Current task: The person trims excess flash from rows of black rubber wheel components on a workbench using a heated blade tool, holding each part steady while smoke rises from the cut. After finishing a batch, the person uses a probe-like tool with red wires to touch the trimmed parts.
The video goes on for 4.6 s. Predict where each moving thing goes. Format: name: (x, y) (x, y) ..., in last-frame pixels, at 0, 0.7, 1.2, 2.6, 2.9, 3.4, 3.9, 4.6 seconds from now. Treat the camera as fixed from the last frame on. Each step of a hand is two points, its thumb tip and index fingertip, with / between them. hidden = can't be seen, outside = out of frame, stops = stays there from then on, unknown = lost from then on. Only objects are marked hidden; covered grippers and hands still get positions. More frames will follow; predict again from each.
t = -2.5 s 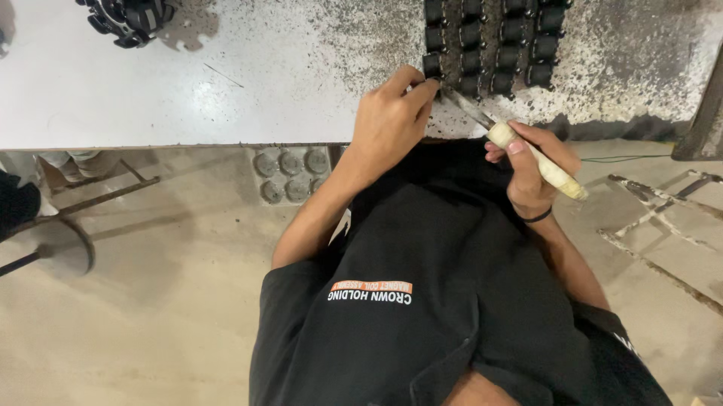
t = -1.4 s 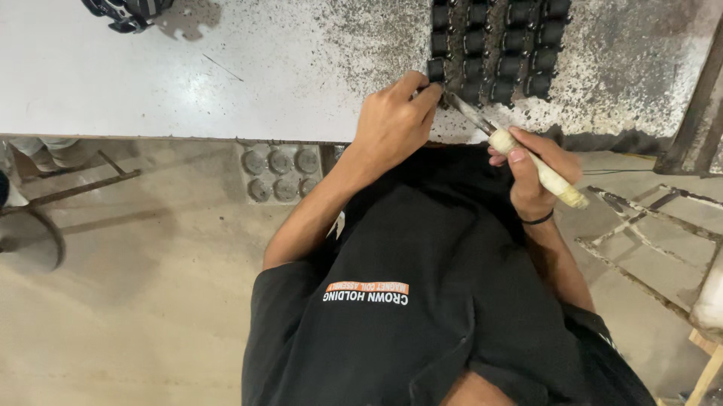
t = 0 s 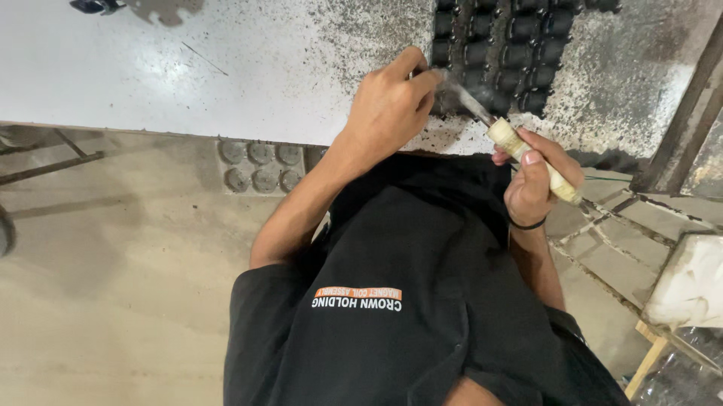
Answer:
soldering iron with cream handle: (514, 142) (523, 132) (544, 129) (542, 107) (527, 113) (529, 110) (532, 80) (532, 80)
left hand: (429, 88)/(438, 79) (433, 82)/(438, 74) (429, 78)/(442, 70) (443, 57)/(448, 44) (441, 58)/(447, 45) (437, 49)/(446, 39) (428, 12)/outside (435, 24)/(446, 20)
right hand: (532, 154)/(524, 133) (549, 151)/(543, 126) (577, 149)/(572, 125) (561, 119)/(576, 108) (543, 123)/(552, 109) (544, 119)/(535, 96) (546, 91)/(539, 70) (553, 82)/(541, 70)

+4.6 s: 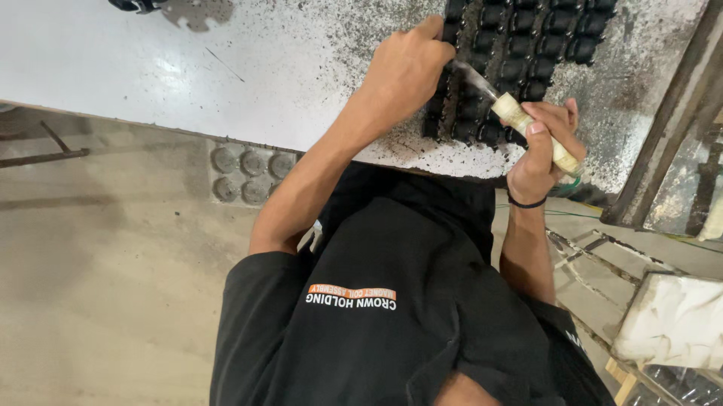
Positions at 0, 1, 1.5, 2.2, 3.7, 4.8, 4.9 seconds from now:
soldering iron with cream handle: (517, 117) (517, 118) (557, 102) (527, 95) (543, 89) (550, 68) (546, 70)
left hand: (435, 61)/(444, 58) (438, 59)/(442, 56) (447, 47)/(460, 40) (444, 34)/(451, 32) (448, 27)/(447, 23) (470, 10)/(466, 10) (467, 13)/(464, 15)
right hand: (535, 120)/(525, 109) (526, 127)/(526, 111) (576, 117)/(581, 106) (550, 101)/(554, 90) (564, 94)/(582, 86) (578, 73)/(577, 69) (572, 75)/(570, 64)

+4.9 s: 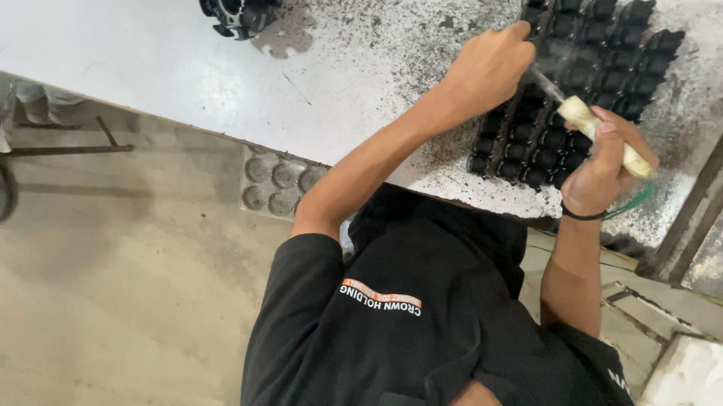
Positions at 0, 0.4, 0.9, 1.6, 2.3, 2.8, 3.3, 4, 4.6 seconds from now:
soldering iron with cream handle: (587, 121) (573, 123) (582, 121) (578, 104) (590, 101) (580, 102) (590, 76) (582, 82) (586, 82)
left hand: (514, 62)/(511, 63) (499, 61)/(506, 60) (499, 57)/(509, 51) (494, 44)/(506, 41) (505, 45)/(510, 44) (511, 38)/(512, 36) unknown
right hand: (613, 128)/(612, 118) (593, 126)/(586, 120) (605, 125)/(622, 114) (596, 113)/(591, 101) (609, 111)/(608, 103) (606, 111)/(608, 103) (612, 81)/(603, 69) (604, 88)/(605, 78) (604, 85)/(598, 75)

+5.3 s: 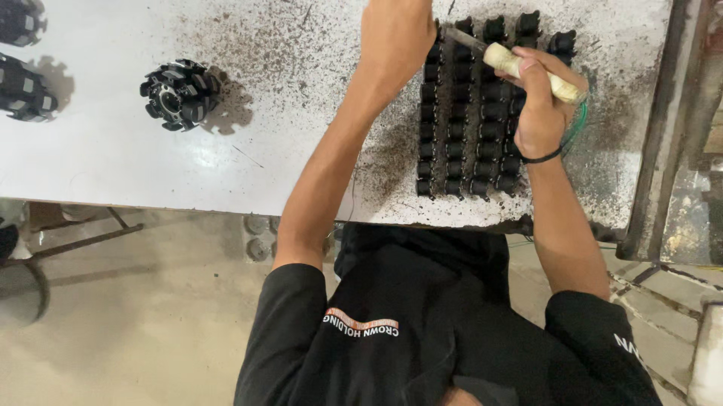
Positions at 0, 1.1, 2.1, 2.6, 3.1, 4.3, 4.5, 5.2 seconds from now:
soldering iron with cream handle: (512, 64) (524, 59) (556, 58) (539, 63) (545, 59) (554, 61) (560, 78) (545, 83)
thin solder wire: (352, 189) (360, 194) (357, 170) (358, 186) hidden hidden (363, 186) (365, 197)
left hand: (425, 6)/(422, 3) (438, 27)/(439, 19) (456, 7)/(454, 1) (451, 28)/(458, 23) unknown
right hand: (532, 64)/(522, 56) (550, 58)/(541, 50) (587, 59)/(583, 49) (559, 61)/(549, 51) (569, 56)/(556, 48) (579, 56)/(567, 47) (585, 71)/(576, 62) (569, 80)/(556, 72)

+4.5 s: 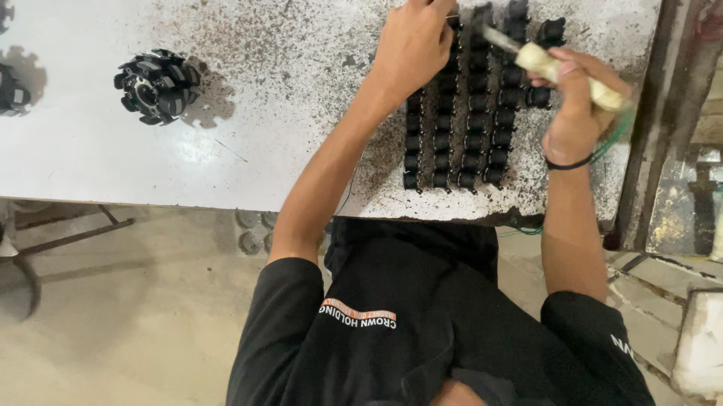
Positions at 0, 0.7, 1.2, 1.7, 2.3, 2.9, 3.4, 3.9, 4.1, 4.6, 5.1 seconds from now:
soldering iron with cream handle: (550, 68) (536, 73) (542, 74) (534, 73) (532, 96) (544, 96) (539, 101) (541, 98) (540, 98) (538, 126) (535, 124)
thin solder wire: (352, 179) (356, 190) (355, 185) (356, 186) (357, 191) (363, 191) (368, 190) (367, 192) (367, 191) (358, 198) (361, 197)
left hand: (446, 22)/(452, 6) (449, 33)/(451, 29) (446, 35)/(452, 33) (451, 26)/(450, 21) (446, 57)/(450, 54) (451, 63)/(450, 58) (452, 63)/(453, 61) (451, 58)/(451, 61) (451, 58)/(453, 57) (442, 73)/(452, 63) (448, 83)/(455, 77)
right hand: (575, 61)/(566, 51) (559, 70)/(546, 62) (563, 71)/(551, 61) (558, 71)/(548, 62) (554, 99)/(562, 89) (567, 100)/(573, 89) (565, 102)/(561, 93) (560, 107)/(576, 95) (559, 106)/(575, 95) (563, 129)/(561, 116) (562, 127)/(557, 117)

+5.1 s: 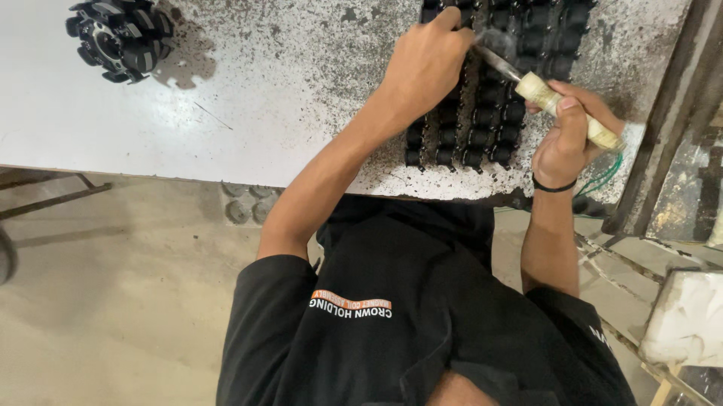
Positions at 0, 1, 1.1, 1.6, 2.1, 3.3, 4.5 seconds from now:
soldering iron with cream handle: (544, 97) (563, 95) (561, 95) (545, 124) (534, 128) (576, 128) (529, 152)
left hand: (455, 47)/(462, 41) (462, 41)/(462, 33) (461, 37)/(460, 30) (449, 68)/(458, 59) (450, 76)/(461, 69) (449, 69)/(450, 59) (445, 95)/(450, 93)
right hand: (572, 102)/(569, 90) (584, 104)/(586, 91) (582, 103)/(584, 90) (568, 133)/(574, 121) (559, 136)/(560, 123) (597, 139)/(590, 125) (554, 160)/(555, 145)

